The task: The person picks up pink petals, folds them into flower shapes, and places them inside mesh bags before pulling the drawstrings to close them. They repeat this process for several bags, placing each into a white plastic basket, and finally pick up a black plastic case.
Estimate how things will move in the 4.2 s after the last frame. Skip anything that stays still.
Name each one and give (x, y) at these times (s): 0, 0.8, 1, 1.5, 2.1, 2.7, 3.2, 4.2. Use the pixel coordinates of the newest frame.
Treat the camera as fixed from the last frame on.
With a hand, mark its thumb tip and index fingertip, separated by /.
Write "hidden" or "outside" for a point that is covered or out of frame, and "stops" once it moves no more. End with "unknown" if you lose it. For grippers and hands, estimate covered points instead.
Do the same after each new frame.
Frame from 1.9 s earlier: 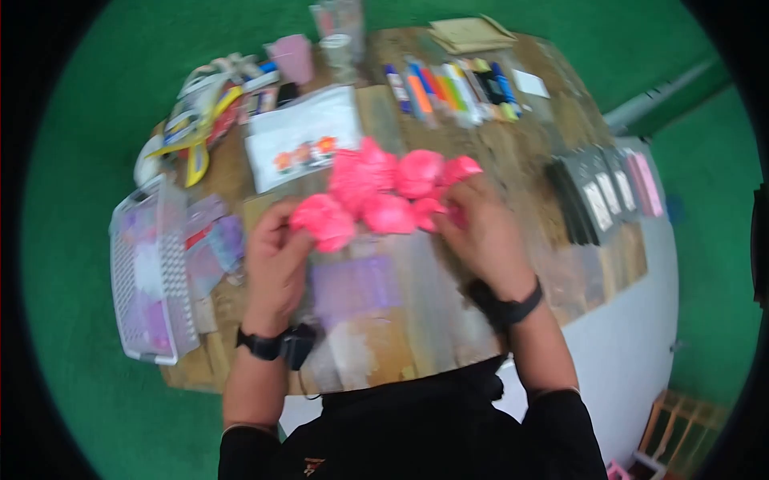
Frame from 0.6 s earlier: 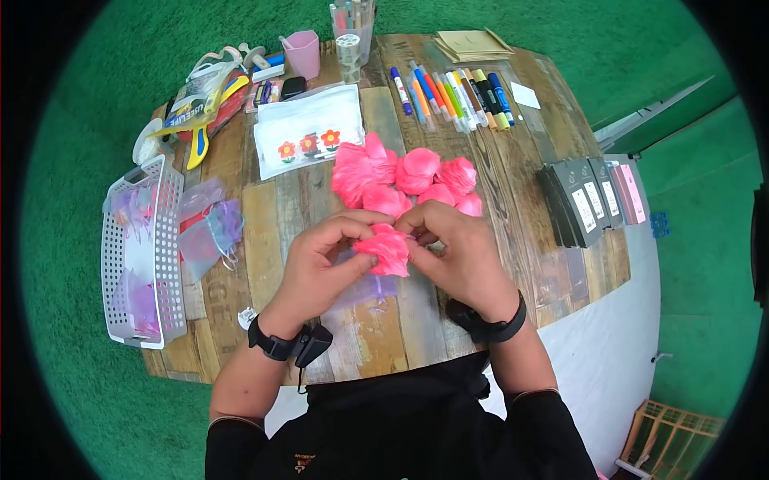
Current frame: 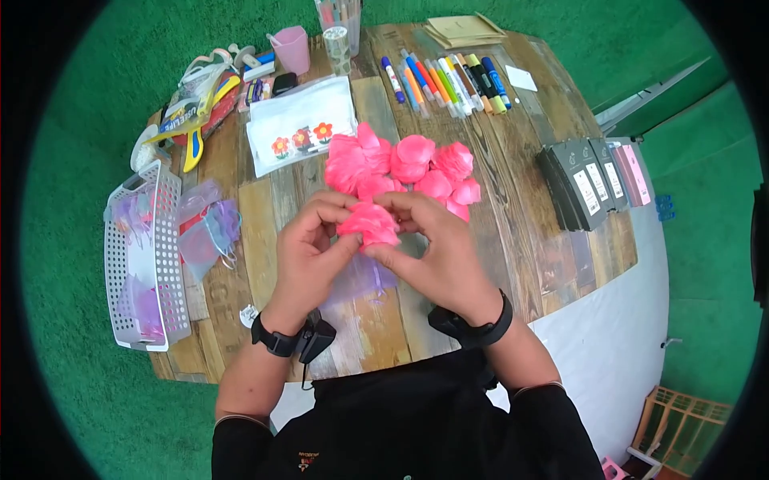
bunch of pink petals: (369, 224) (363, 216) (366, 220) (428, 205) (416, 216) (397, 252) (405, 262) (405, 230)
purple mesh drawstring bag: (361, 278) (361, 278) (361, 278) (361, 278) (372, 265) (355, 265) (361, 269) (364, 265)
left hand: (358, 238)/(354, 221) (356, 231)/(351, 210) (357, 234)/(351, 217) (370, 286)/(362, 217) (364, 288)/(366, 221) (363, 282)/(358, 210) (364, 288)/(360, 212) (375, 281)/(351, 276)
right hand: (372, 255)/(378, 196) (370, 225)/(370, 191) (369, 234)/(368, 208) (428, 213)/(425, 195) (420, 222)/(415, 207) (401, 254)/(388, 233) (409, 264)/(390, 245) (409, 233)/(399, 216)

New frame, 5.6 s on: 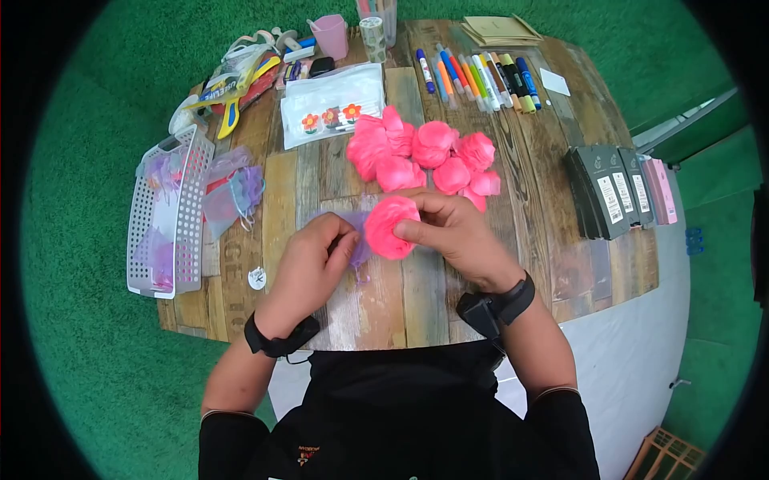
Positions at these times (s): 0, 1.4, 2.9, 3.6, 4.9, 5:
bunch of pink petals: (390, 227) (392, 215) (370, 205) (350, 231) (353, 217) (355, 213)
purple mesh drawstring bag: (351, 234) (348, 203) (360, 205) (360, 230) (357, 221) (362, 217)
left hand: (352, 240)/(348, 238) (365, 226)/(360, 225) (335, 227)/(312, 175) (369, 244)/(370, 198) (361, 242)/(349, 187) (369, 243)/(358, 190)
right hand: (394, 224)/(384, 211) (396, 224)/(397, 207) (380, 208)/(376, 183) (362, 244)/(353, 209) (362, 226)/(362, 187) (361, 221)/(365, 180)

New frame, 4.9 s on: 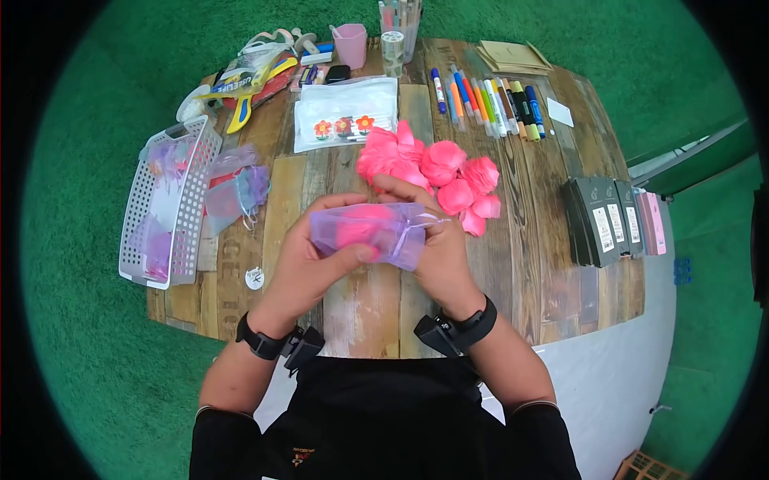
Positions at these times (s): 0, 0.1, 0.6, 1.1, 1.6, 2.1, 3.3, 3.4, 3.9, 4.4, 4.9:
bunch of pink petals: (364, 228) (366, 224) (382, 214) (395, 212) (369, 217) (366, 219) (365, 228) (363, 229) (366, 244) (356, 231) (357, 248)
purple mesh drawstring bag: (368, 233) (372, 229) (379, 212) (392, 215) (376, 221) (372, 221) (376, 231) (373, 231) (382, 247) (361, 212) (357, 235)
left hand: (371, 253)/(362, 198) (378, 255)/(370, 202) (405, 254)/(410, 242) (422, 257)/(420, 232) (373, 237)/(375, 201) (369, 222)/(371, 203) (381, 243)/(377, 210) (372, 244)/(369, 207) (378, 261)/(379, 230) (363, 221)/(358, 192) (346, 216)/(358, 209)
right hand: (371, 238)/(375, 199) (372, 233)/(378, 193) (388, 216)/(385, 185) (405, 204)/(396, 199) (378, 228)/(379, 215) (387, 230)/(383, 210) (379, 244)/(383, 219) (378, 245)/(382, 219) (389, 251)/(389, 232) (397, 227)/(410, 178) (386, 224)/(388, 212)

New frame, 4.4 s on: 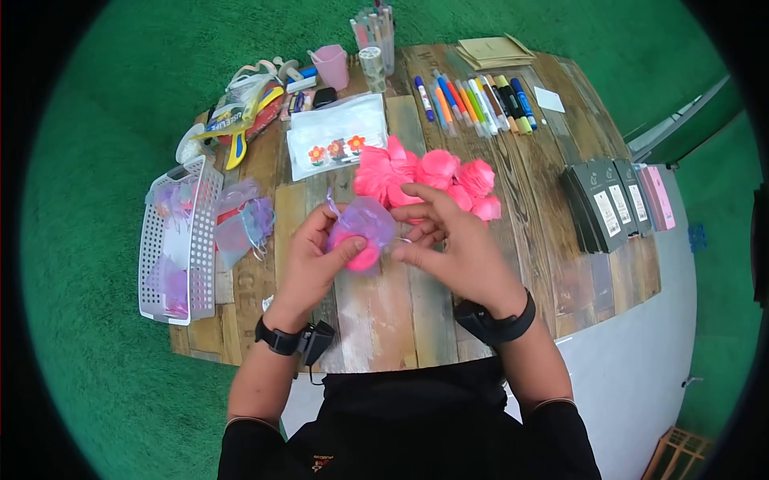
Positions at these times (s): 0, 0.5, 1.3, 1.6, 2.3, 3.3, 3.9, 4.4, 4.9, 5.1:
bunch of pink petals: (358, 252) (361, 269) (340, 251) (364, 265) (364, 263) (372, 252) (370, 257) (355, 265) (166, 230) (122, 230)
purple mesh drawstring bag: (361, 233) (359, 256) (340, 248) (363, 260) (362, 252) (369, 244) (365, 250) (350, 258) (161, 228) (120, 227)
left hand: (363, 241)/(356, 214) (346, 239)/(358, 230) (275, 226)/(300, 240) (319, 251)/(317, 217) (366, 246)/(357, 234) (355, 231)/(353, 221) (353, 241)/(357, 229) (337, 249)/(343, 238) (165, 209)/(169, 205) (125, 216)/(125, 219)
right hand: (395, 245)/(402, 195) (385, 242)/(387, 230) (406, 248)/(411, 243) (391, 247)/(394, 240) (378, 248)/(385, 219) (373, 254)/(375, 233) (368, 269)/(368, 248) (357, 283)/(357, 249) (365, 296)/(358, 269) (368, 289)/(359, 271)

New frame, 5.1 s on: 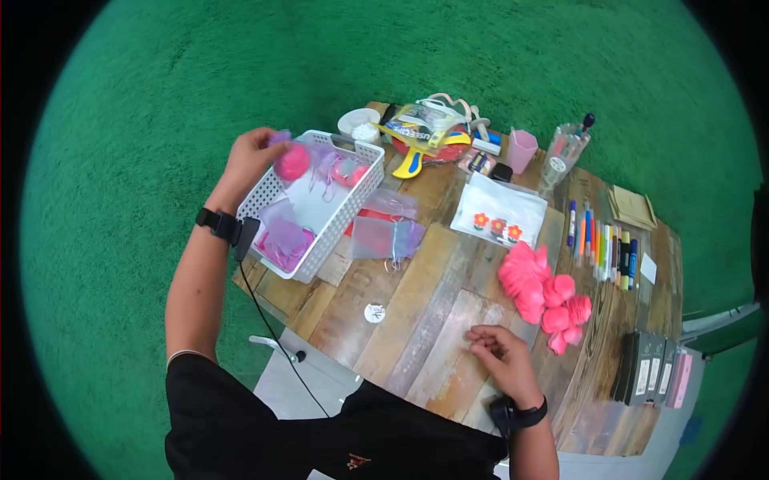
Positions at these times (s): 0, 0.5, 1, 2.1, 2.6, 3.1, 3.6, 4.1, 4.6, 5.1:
light blue mesh drawstring bag: (380, 238) (380, 238) (380, 238) (392, 240) (391, 242) (416, 297) (460, 335) (469, 323) (467, 330) (467, 330)
left hand: (287, 146)/(283, 147) (285, 163)/(279, 159) (284, 161)/(278, 155) (380, 256)/(399, 215) (379, 261)/(400, 220) (412, 318)/(439, 267) (447, 354)/(489, 313) (465, 356)/(474, 337) (453, 356)/(456, 347) (445, 366)/(456, 356)

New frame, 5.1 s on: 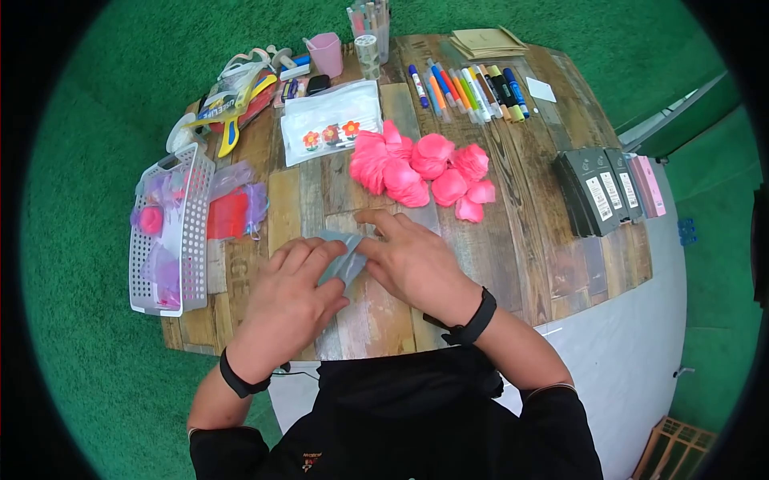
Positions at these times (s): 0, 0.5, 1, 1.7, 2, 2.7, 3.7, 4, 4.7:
light blue mesh drawstring bag: (341, 257) (356, 270) stops
bunch of pink petals: (405, 182) (405, 182) (404, 183) (404, 187) (403, 187) (398, 223) (369, 210) (366, 210) (372, 218)
left hand: (336, 309)/(333, 293) (359, 248)/(358, 217) (382, 194)/(394, 177) (383, 202)/(392, 190) (386, 202)/(395, 189) (392, 241)/(401, 186) (370, 211)/(373, 200) (366, 212)/(365, 206) (369, 218)/(371, 211)
right hand: (373, 266)/(363, 250) (433, 216)/(428, 203) (420, 184)/(433, 181) (409, 186)/(426, 174) (413, 188)/(424, 174) (412, 227)/(424, 210) (389, 212)/(395, 183) (393, 213)/(399, 185) (485, 199)/(499, 205)

